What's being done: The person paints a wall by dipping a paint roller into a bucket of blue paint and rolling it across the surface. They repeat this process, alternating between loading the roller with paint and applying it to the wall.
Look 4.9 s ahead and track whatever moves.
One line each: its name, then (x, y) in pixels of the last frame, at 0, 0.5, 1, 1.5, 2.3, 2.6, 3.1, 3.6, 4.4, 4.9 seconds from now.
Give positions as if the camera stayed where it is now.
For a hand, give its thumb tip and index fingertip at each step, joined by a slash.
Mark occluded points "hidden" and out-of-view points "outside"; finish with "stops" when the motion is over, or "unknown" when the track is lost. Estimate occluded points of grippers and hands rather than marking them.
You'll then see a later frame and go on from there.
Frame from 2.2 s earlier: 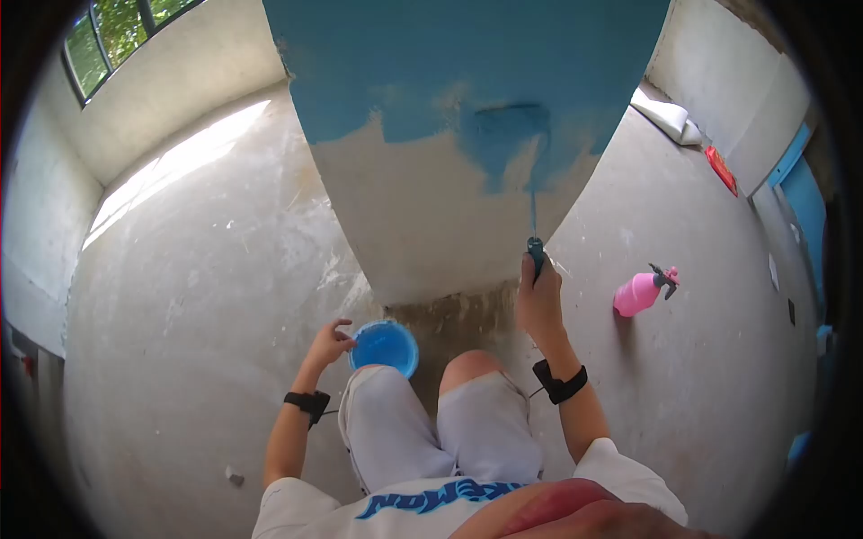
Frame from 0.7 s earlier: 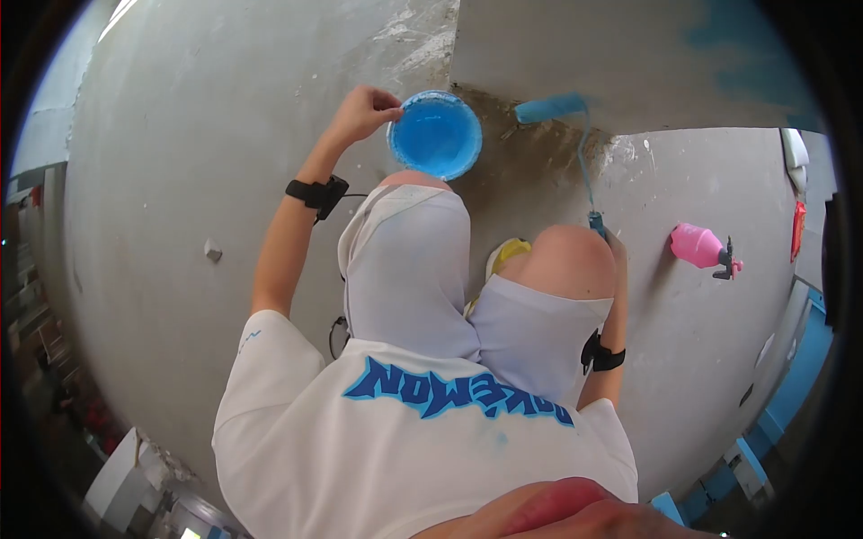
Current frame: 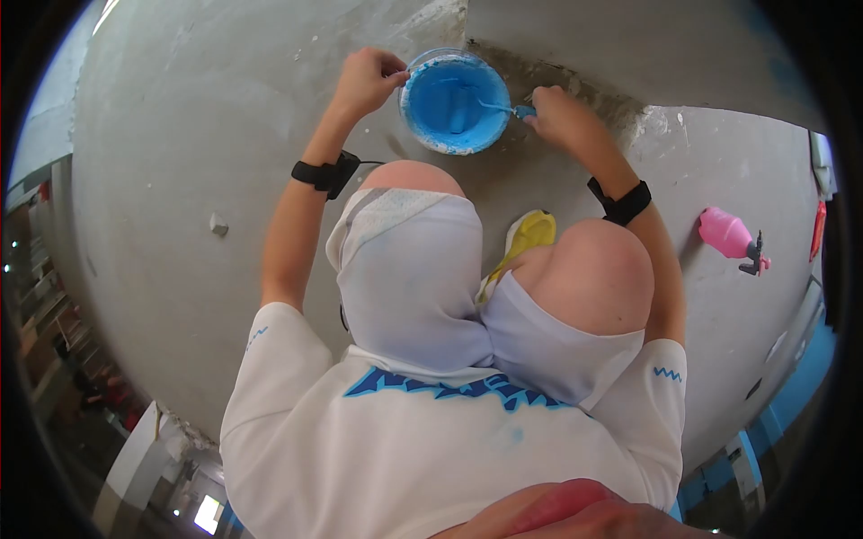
blue paint roller: (488, 106) (499, 113) (497, 113) (507, 119) (730, 91) hidden (762, 122) hidden (795, 142) hidden
bucket of blue paint: (454, 104) (470, 109) (477, 114) (478, 107) (488, 103) stops
left hand: (403, 73)/(402, 70) (407, 78)/(406, 76) (435, 82)/(431, 77) (441, 83)/(435, 82) (412, 65)/(415, 62) (419, 39)/(425, 46) (457, 48)/(460, 49) (482, 52)/(487, 49) (470, 51)/(475, 48) (470, 54)/(476, 49)
right hand: (527, 114)/(544, 111) (527, 126)/(545, 129) (523, 123)/(536, 125) (560, 171)/(572, 176) (715, 208)/(697, 211) (819, 261)/(803, 254) (717, 183)/(701, 198) (815, 264)/(795, 260) (753, 192)/(727, 191) unknown

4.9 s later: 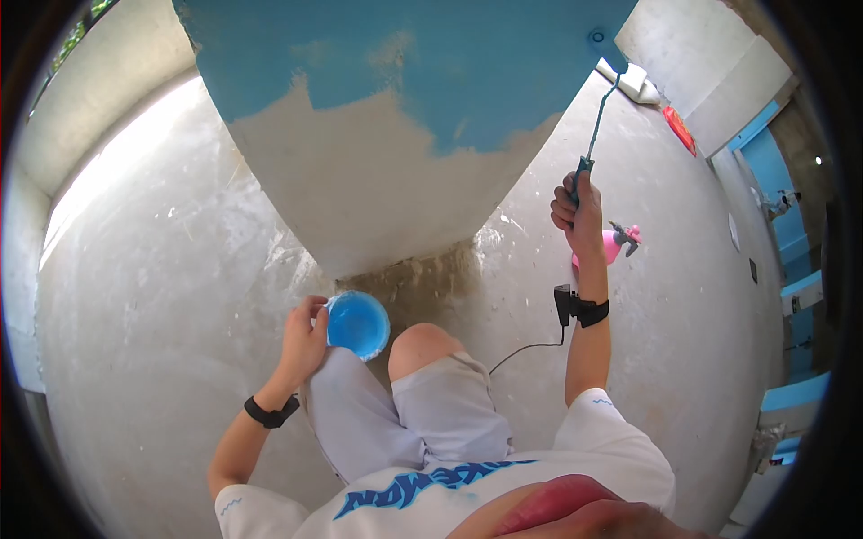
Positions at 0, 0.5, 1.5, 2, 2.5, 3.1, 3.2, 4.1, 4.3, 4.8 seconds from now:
blue paint roller: (601, 108) (528, 192) (530, 171) (514, 187) (492, 132) (443, 120) (439, 134) (444, 43) (434, 87) (466, 138)
right hand: (586, 170)/(572, 191) (523, 254)/(522, 272) (510, 236)/(513, 258) (506, 263)/(509, 284) (495, 219)/(489, 246) (443, 210)/(440, 234) (440, 224)/(440, 243) (452, 156)/(438, 191) (430, 184)/(423, 214) (456, 223)/(443, 245)

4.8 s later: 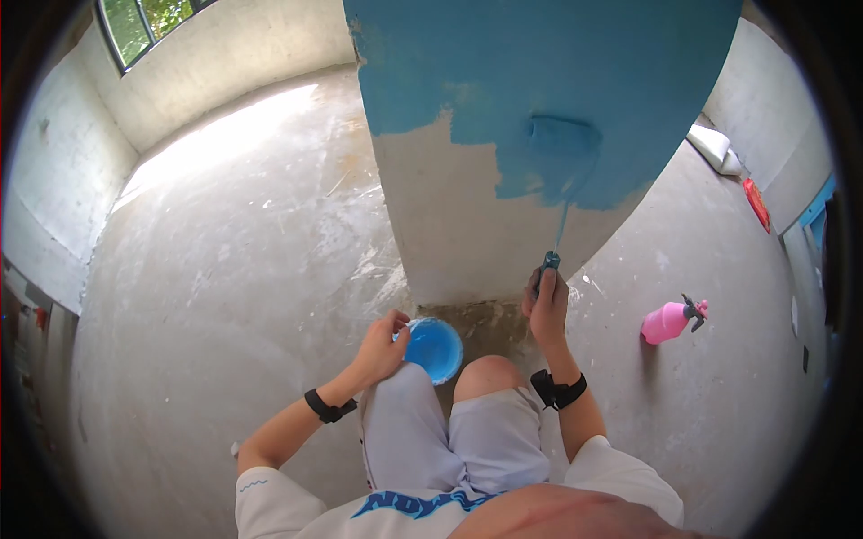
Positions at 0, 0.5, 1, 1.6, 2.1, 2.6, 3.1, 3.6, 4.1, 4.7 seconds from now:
blue paint roller: (569, 191) (557, 204) (557, 106) (503, 188) (447, 93) (504, 233) (543, 147) (524, 224) (540, 257) (473, 193)
right hand: (551, 267)/(535, 287) (537, 277)/(531, 299) (533, 197)/(524, 230) (506, 272)/(508, 280) (458, 195)/(466, 210) (507, 305)/(508, 313) (548, 240)/(543, 272) (524, 286)/(525, 303) (538, 316)/(538, 332) (486, 270)/(490, 278)

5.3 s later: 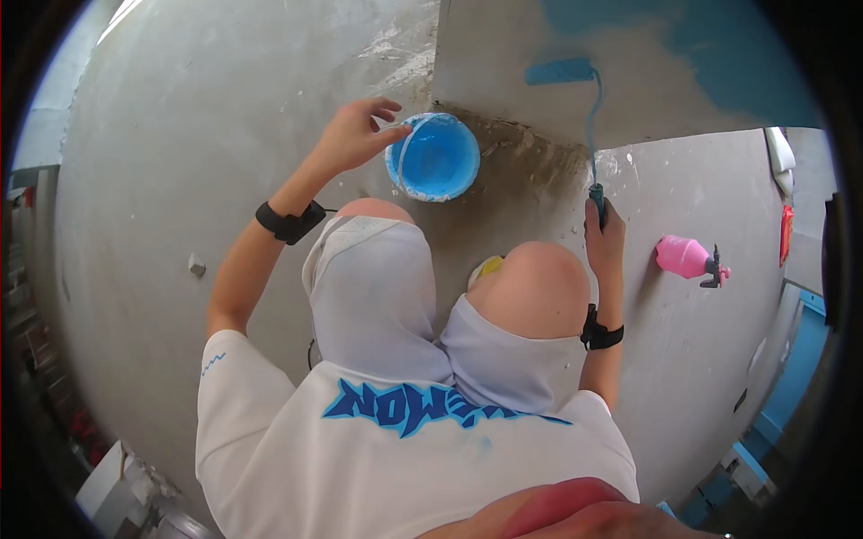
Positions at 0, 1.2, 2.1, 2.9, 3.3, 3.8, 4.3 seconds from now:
blue paint roller: (591, 124) (451, 160) (445, 160) (446, 160) (446, 161) (458, 167) (445, 183)
bucket of blue paint: (431, 158) (432, 157) (431, 155) (430, 155) (431, 156) (408, 148) (413, 161)
left hand: (401, 125)/(395, 106) (395, 152)/(386, 149) (396, 143)/(390, 138) (387, 150)/(381, 146) (382, 146)/(374, 143) (380, 144)/(373, 143) (365, 140)/(365, 137)
right hand: (589, 200)/(590, 217) (480, 176)/(506, 189) (475, 174)/(493, 167) (473, 172)/(496, 184) (477, 182)/(494, 201) (504, 218)/(513, 218) (502, 224)/(514, 220)

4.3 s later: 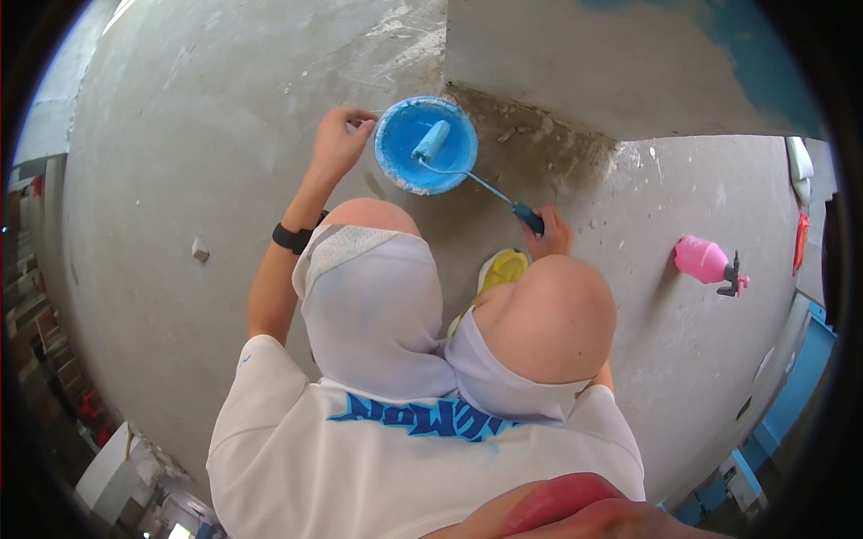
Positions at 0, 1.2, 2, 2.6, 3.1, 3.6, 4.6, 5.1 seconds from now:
blue paint roller: (461, 171) hidden (644, 82) outside outside (595, 54) (543, 63) outside
left hand: (373, 123)/(372, 119) (438, 139)/(455, 109) (404, 177)/(434, 159) (391, 170)/(411, 158) (390, 170)/(413, 156) (387, 189)/(419, 173) (373, 210)/(396, 195) unknown
right hand: (522, 219)/(535, 215) (717, 53)/(696, 58) (623, 177)/(614, 189) (688, 129)/(671, 158) (578, 86)/(578, 114) (577, 158)/(574, 184) (524, 144)/(521, 164) (558, 98)/(552, 131)

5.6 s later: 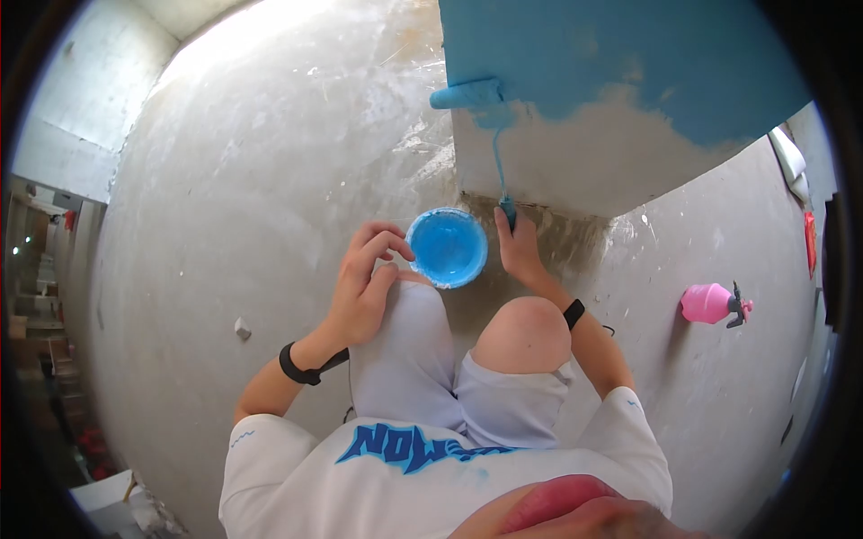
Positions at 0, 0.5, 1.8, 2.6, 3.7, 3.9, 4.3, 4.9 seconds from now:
blue paint roller: (495, 141) (527, 196) (614, 197) (585, 187) (614, 210) (612, 214) (641, 117) (573, 191)
left hand: (390, 270)/(406, 264) (392, 270)/(406, 265) (398, 250)/(414, 245) (400, 248)/(418, 249) (406, 246)/(423, 246) (401, 248)/(419, 247) stops
right hand: (498, 210)/(501, 225) (526, 258)/(525, 276) (573, 262)/(579, 283) (556, 246)/(556, 266) (584, 261)/(581, 277) (580, 266)/(579, 283) (602, 203)/(604, 239) (554, 256)/(556, 275)

